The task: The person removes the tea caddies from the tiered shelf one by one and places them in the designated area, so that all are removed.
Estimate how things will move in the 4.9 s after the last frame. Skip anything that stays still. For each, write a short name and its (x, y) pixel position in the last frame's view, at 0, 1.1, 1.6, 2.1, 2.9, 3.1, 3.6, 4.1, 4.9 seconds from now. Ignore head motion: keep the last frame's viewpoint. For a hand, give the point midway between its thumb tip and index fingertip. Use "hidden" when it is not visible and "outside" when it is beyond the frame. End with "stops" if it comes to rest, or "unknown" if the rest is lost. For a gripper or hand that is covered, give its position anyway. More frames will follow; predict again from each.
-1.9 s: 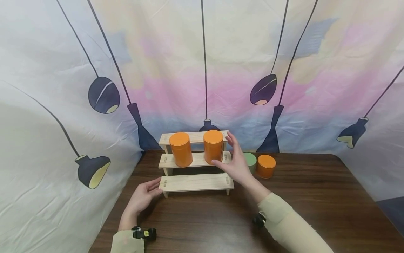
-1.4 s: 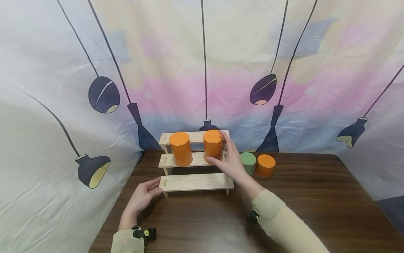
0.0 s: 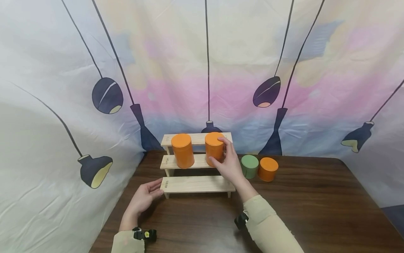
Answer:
tall orange tea caddy: (215, 149) (215, 149) (214, 149) (216, 149) (219, 153) (219, 156) (225, 160) (240, 165) (264, 166)
right hand: (209, 148) (209, 149) (210, 149) (210, 149) (213, 152) (214, 154) (223, 157) (239, 162) (266, 164)

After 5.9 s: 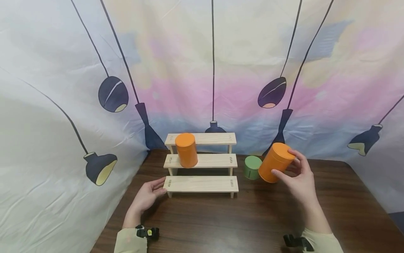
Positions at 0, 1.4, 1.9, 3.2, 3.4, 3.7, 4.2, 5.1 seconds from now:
tall orange tea caddy: (276, 163) (301, 169) (296, 171) stops
right hand: (278, 160) (301, 167) (296, 170) (294, 172) (294, 171) (294, 171) (295, 168) (302, 160)

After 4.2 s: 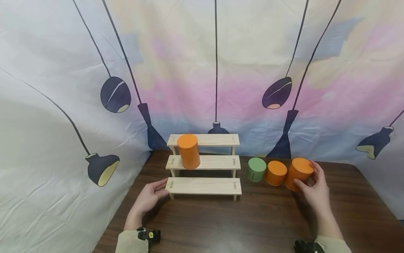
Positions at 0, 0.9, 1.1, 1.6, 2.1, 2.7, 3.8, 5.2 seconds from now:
right hand: (300, 171) (308, 163) (308, 161) (310, 160) (284, 160) (211, 165) (180, 152) (182, 153)

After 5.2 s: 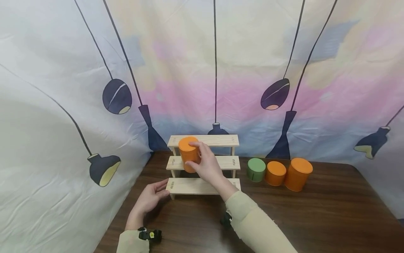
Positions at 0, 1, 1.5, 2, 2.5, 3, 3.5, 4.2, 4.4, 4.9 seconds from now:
tall orange tea caddy: (190, 154) (251, 159) (281, 158) (302, 156) (328, 158) (340, 163) (335, 169) (326, 176) (324, 177) (322, 178)
right hand: (183, 154) (250, 160) (281, 160) (305, 159) (332, 161) (343, 165) (336, 168) (324, 175) (323, 176) (321, 176)

